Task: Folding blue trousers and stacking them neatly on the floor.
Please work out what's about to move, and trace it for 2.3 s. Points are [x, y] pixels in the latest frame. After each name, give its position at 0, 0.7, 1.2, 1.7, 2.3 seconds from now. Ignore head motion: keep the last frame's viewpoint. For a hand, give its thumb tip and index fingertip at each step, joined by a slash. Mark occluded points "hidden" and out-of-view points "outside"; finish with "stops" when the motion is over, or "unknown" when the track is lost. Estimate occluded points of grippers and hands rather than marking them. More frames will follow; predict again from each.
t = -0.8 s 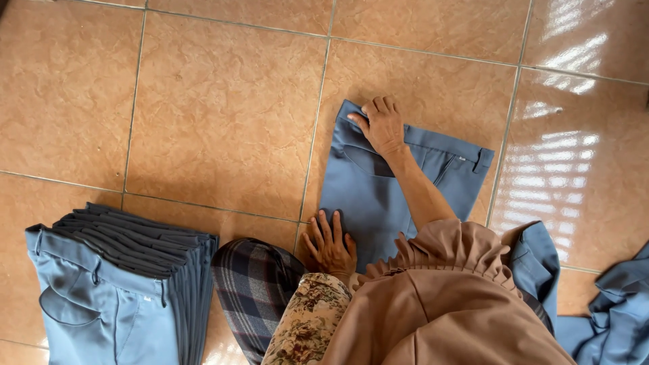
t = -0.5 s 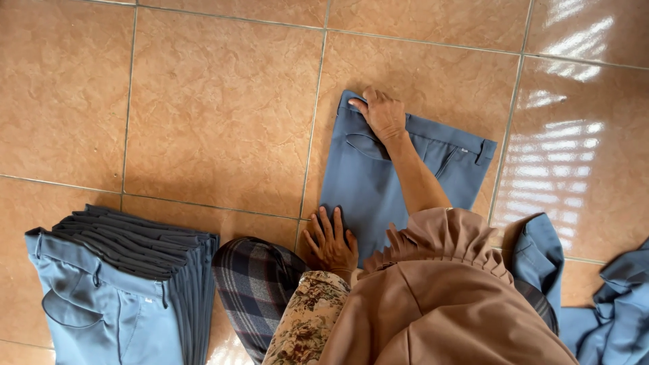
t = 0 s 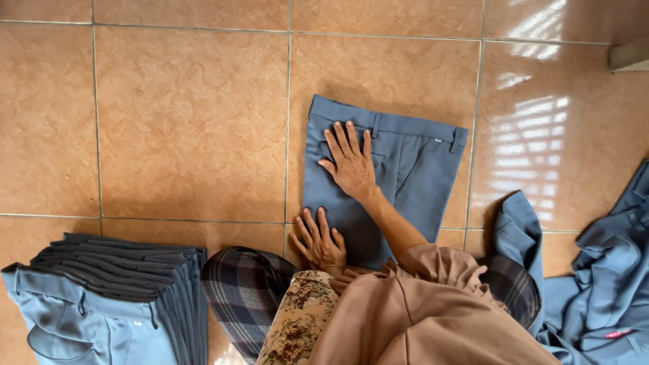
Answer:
folded blue trousers: [378, 182] [369, 192] [369, 192] [374, 208] [317, 243]
left hand: [333, 229]/[320, 207] [333, 236]/[320, 216] [345, 249]/[331, 237] [373, 266]/[355, 263] [250, 348]/[250, 329]
right hand: [319, 159]/[326, 128] [420, 196]/[438, 175] [412, 245]/[444, 224] [412, 256]/[413, 247] [405, 212]/[399, 208]

